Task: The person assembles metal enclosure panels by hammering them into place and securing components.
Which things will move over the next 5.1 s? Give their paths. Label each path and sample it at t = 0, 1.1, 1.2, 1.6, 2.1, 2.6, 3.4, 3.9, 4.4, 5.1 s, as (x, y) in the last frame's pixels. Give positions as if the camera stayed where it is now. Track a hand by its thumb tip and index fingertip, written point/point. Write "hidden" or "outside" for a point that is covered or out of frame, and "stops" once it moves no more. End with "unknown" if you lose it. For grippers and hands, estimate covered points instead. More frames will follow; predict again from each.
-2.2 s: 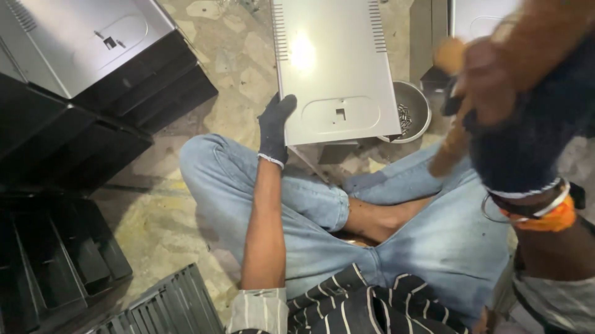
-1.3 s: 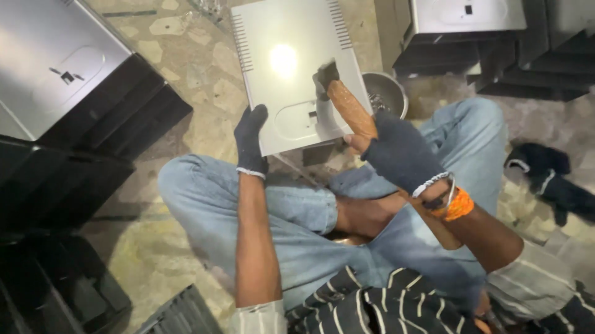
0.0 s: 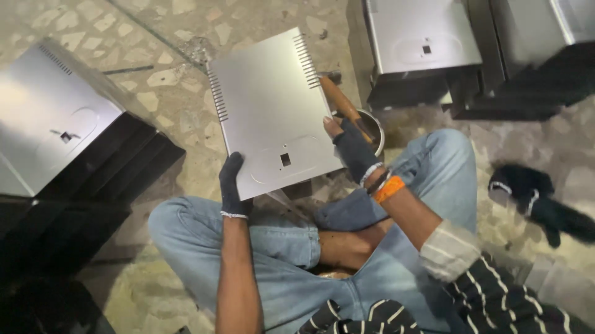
silver vented metal enclosure panel: (274, 109) outside outside outside outside (23, 136) stops
left hand: (236, 160)/(241, 153) outside outside (14, 175)/outside (49, 164)/outside (91, 167)/(55, 149) (279, 156)/(280, 142) (287, 164)/(286, 148) (287, 163)/(286, 148) (284, 159)/(286, 147)
right hand: (327, 122)/(325, 125) (102, 56)/(88, 19) (62, 38)/(52, 7) (61, 101)/(72, 63) (100, 91)/(54, 71) (158, 126)/(133, 95) (352, 167)/(351, 157) (352, 160)/(351, 157) (367, 145)/(365, 142) (313, 185)/(312, 182)

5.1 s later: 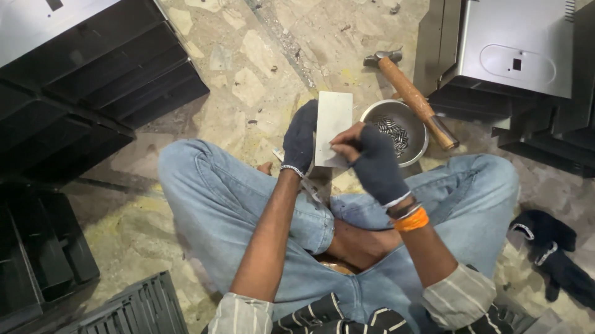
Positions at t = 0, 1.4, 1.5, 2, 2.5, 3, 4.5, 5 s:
silver vented metal enclosure panel: (518, 39) (518, 39) (518, 39) (518, 39) (518, 39) (518, 39) (468, 48) (342, 54)
left hand: (309, 117)/(315, 105) (302, 111)/(304, 104) (302, 111)/(304, 105) (302, 111)/(305, 105) (300, 112)/(304, 107) (299, 113)/(304, 111) (358, 72)/(367, 54) (260, 101)/(266, 90)
right hand: (338, 147)/(339, 143) (343, 129)/(338, 123) (343, 129)/(339, 118) (343, 130)/(343, 113) (388, 129)/(395, 111) (445, 122)/(455, 111) (399, 136)/(391, 122) (457, 144)/(445, 113)

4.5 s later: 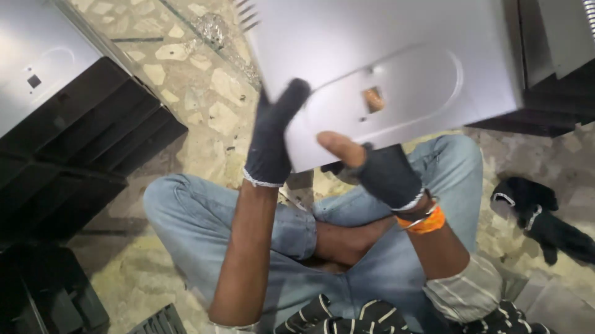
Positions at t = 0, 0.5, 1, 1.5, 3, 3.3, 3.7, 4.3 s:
silver vented metal enclosure panel: (381, 51) (279, 77) (297, 95) stops
left hand: (292, 90)/(301, 72) (226, 130)/(230, 119) (256, 134)/(259, 115) (256, 137)/(257, 116) (259, 134)/(262, 117) stops
right hand: (342, 139)/(335, 127) (391, 136)/(377, 110) (358, 166)/(363, 143) (356, 165)/(360, 147) (359, 160)/(361, 143) (357, 160)/(360, 142) stops

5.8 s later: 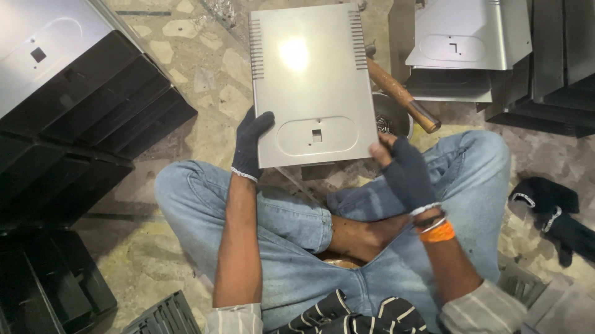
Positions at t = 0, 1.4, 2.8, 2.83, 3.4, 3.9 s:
wooden-handled hammer: (396, 89) (398, 154) (494, 105) (479, 108) (495, 107) (371, 171)
right hand: (376, 143)/(379, 133) (373, 165)/(393, 153) (394, 151)/(417, 118) (386, 160)/(407, 129) (376, 175)/(395, 159) (348, 178)/(369, 162)

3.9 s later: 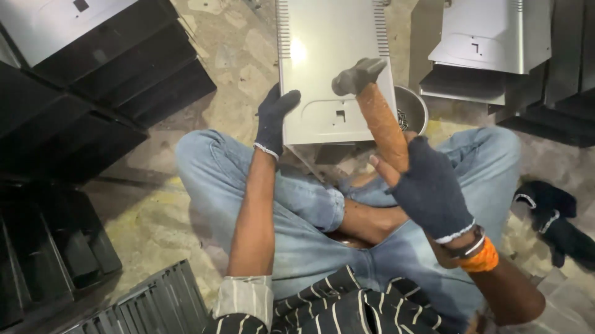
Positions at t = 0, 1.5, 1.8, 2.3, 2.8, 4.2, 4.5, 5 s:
silver vented metal enclosure panel: (335, 65) (331, 74) (331, 75) (328, 68) (327, 65) outside outside outside
wooden-handled hammer: (398, 158) (396, 161) (426, 119) (402, 84) (410, 78) stops
left hand: (293, 96)/(296, 81) (293, 98)/(295, 83) (292, 101)/(295, 87) (289, 99)/(291, 86) (286, 97)/(286, 82) (172, 42)/(175, 31) (90, 96)/(97, 71) (72, 66)/(86, 61)
right hand: (372, 163)/(394, 150) (378, 158)/(389, 153) (402, 105)/(416, 107) (401, 95)/(415, 93) (375, 91)/(374, 85) outside (97, 54)/(37, 6) (103, 72)/(74, 40)

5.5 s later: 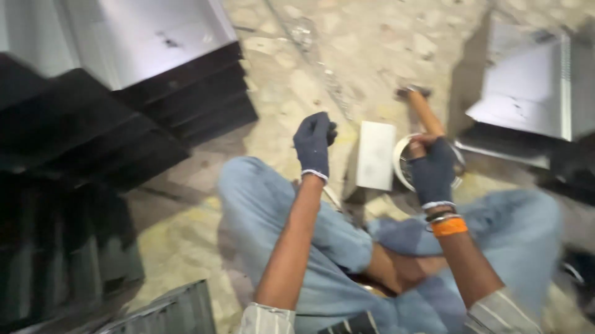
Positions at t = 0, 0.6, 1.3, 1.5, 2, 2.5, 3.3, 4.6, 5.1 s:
left hand: (323, 117)/(325, 116) (344, 147)/(342, 142) (343, 146)/(340, 140) (342, 145)/(339, 140) (342, 146)/(340, 141) (341, 145)/(340, 141) (340, 144)/(340, 140) (347, 137)/(347, 132) (347, 137)/(346, 131)
right hand: (411, 145)/(413, 142) (402, 177)/(423, 154) (418, 174)/(423, 161) (419, 175)/(423, 166) (412, 172)/(417, 173) (423, 153)/(418, 157) (375, 174)/(372, 167) (388, 156)/(389, 145) (386, 154)/(387, 139)

